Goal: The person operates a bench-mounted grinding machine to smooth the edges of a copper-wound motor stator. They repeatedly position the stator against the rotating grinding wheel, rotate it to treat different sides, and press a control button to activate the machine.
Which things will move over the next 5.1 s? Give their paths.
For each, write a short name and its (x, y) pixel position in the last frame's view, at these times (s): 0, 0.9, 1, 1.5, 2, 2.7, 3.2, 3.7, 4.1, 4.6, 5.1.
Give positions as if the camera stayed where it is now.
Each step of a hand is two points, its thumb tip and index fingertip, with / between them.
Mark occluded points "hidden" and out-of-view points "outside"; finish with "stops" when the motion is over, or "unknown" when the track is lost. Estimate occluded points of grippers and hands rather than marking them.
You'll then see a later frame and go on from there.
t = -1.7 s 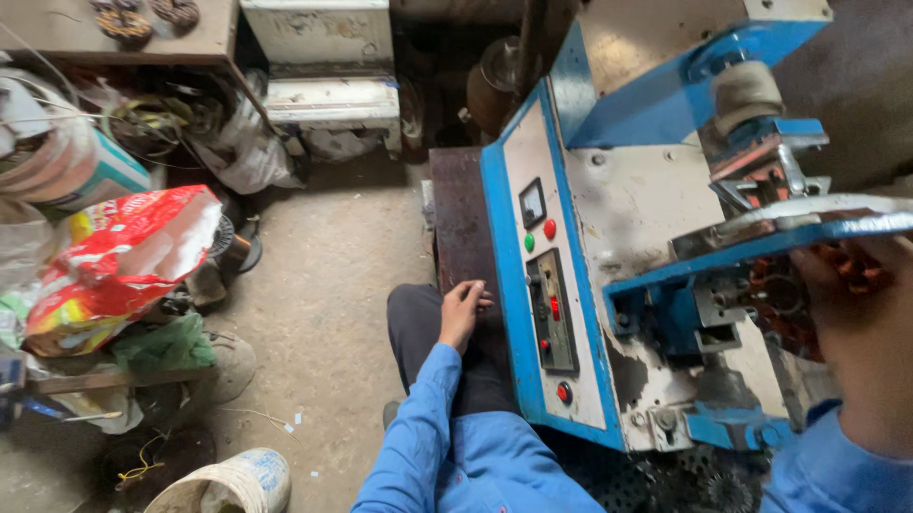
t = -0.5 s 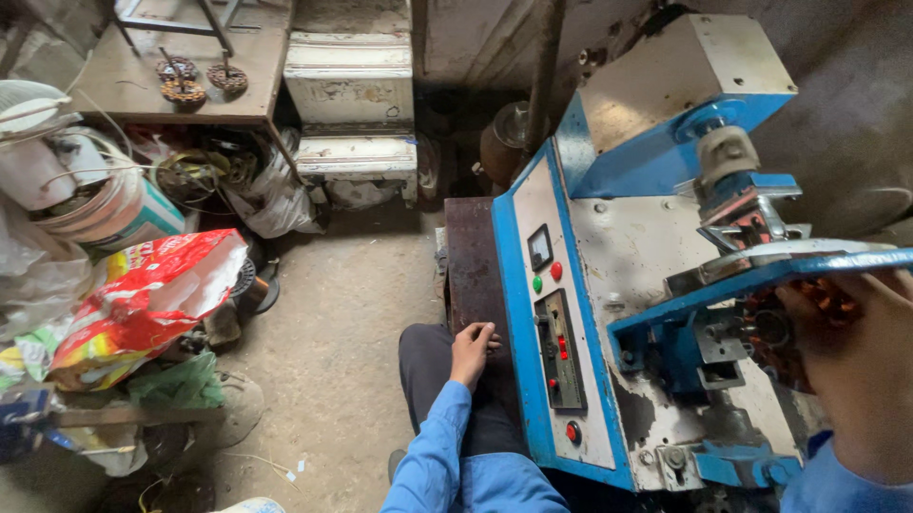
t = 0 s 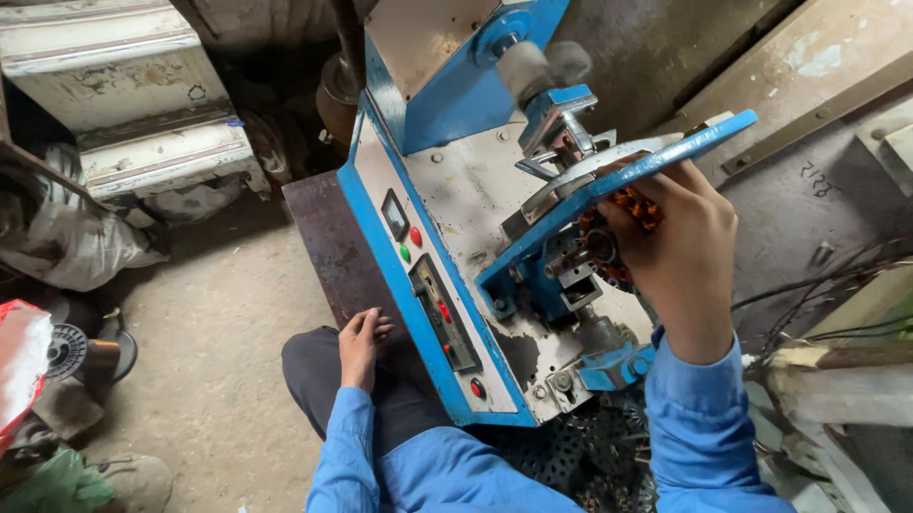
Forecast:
left hand: (374, 308)/(383, 307) (374, 311)/(383, 310) (374, 310)/(383, 309) (371, 311)/(381, 309) (372, 310)/(382, 308) (388, 310)/(406, 318) (577, 237)/(583, 218) (566, 228)/(585, 217) (572, 223)/(596, 214) (570, 223)/(589, 214) (571, 222)/(584, 215)

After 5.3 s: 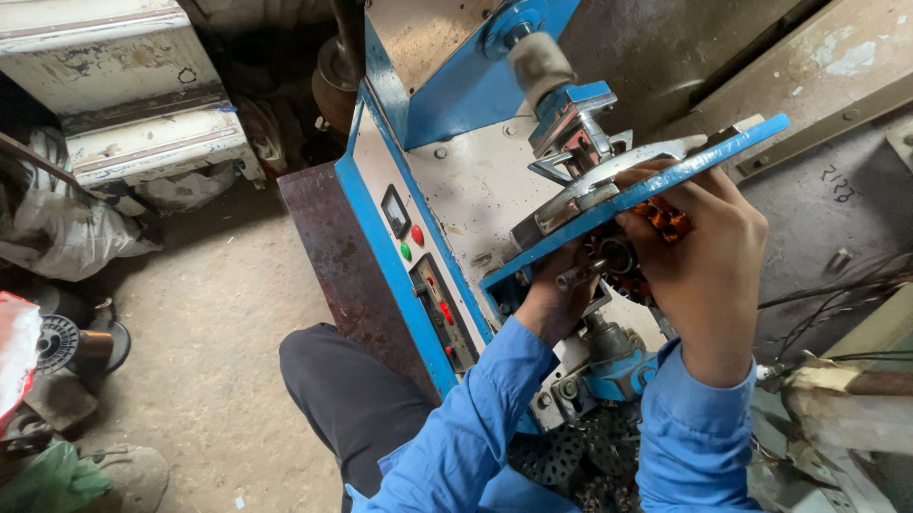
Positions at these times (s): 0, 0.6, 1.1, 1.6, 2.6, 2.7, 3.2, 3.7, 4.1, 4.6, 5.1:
left hand: (580, 225)/(595, 215) (569, 240)/(583, 225) (518, 304)/(533, 299) (507, 107)/(531, 108) (676, 324)/(597, 229) (681, 299)/(602, 214) (625, 262)/(622, 235) (640, 309)/(593, 228) (599, 291)/(588, 239) (590, 289)/(582, 241) (590, 283)/(585, 242)
right hand: (623, 211)/(624, 170) (625, 211)/(634, 171) (629, 216)/(638, 177) (631, 223)/(641, 178) (633, 213)/(646, 177) (636, 212)/(650, 173) (642, 233)/(656, 196) (649, 232)/(667, 197) (652, 231)/(666, 206) (650, 231)/(664, 205) (647, 232)/(658, 204)

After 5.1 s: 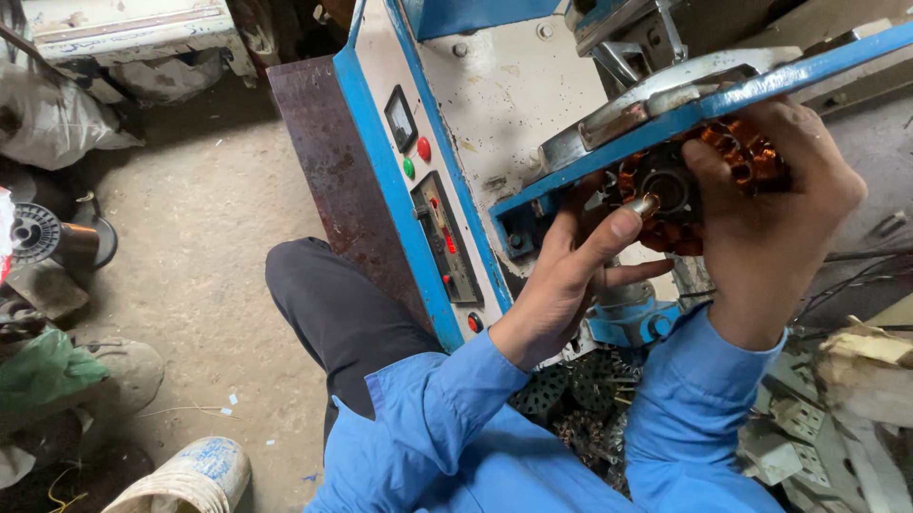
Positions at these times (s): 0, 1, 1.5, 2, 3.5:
left hand: (625, 213)/(618, 169) (426, 174)/(408, 145) (402, 170)/(405, 165) (365, 221)/(373, 221) (357, 214)/(366, 214)
right hand: (700, 160)/(724, 124) (705, 148)/(715, 94) (709, 152)/(708, 96) (694, 130)/(710, 86) (679, 136)/(698, 99)

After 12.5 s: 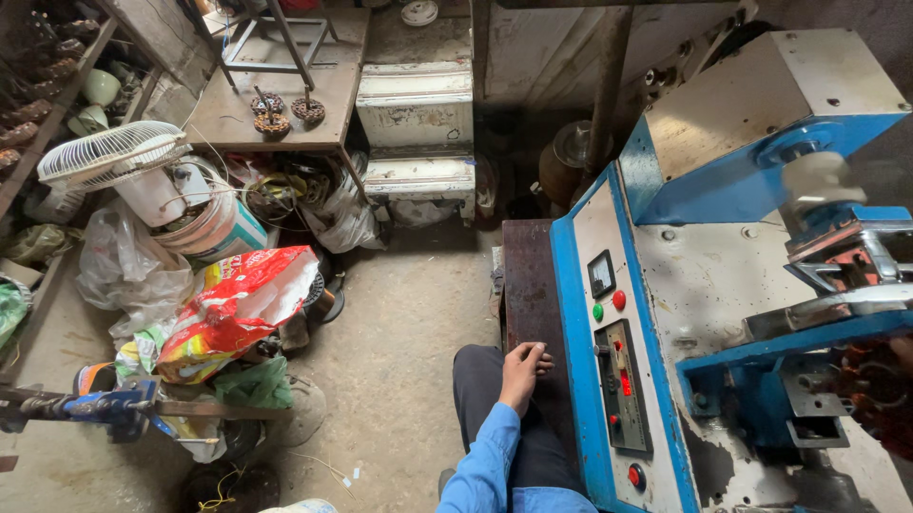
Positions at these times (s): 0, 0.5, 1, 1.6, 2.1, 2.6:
left hand: (541, 342)/(549, 345) (542, 342)/(549, 344) (542, 343)/(549, 345) (683, 320)/(690, 303) (792, 420)/(800, 413) (778, 383)/(893, 394)

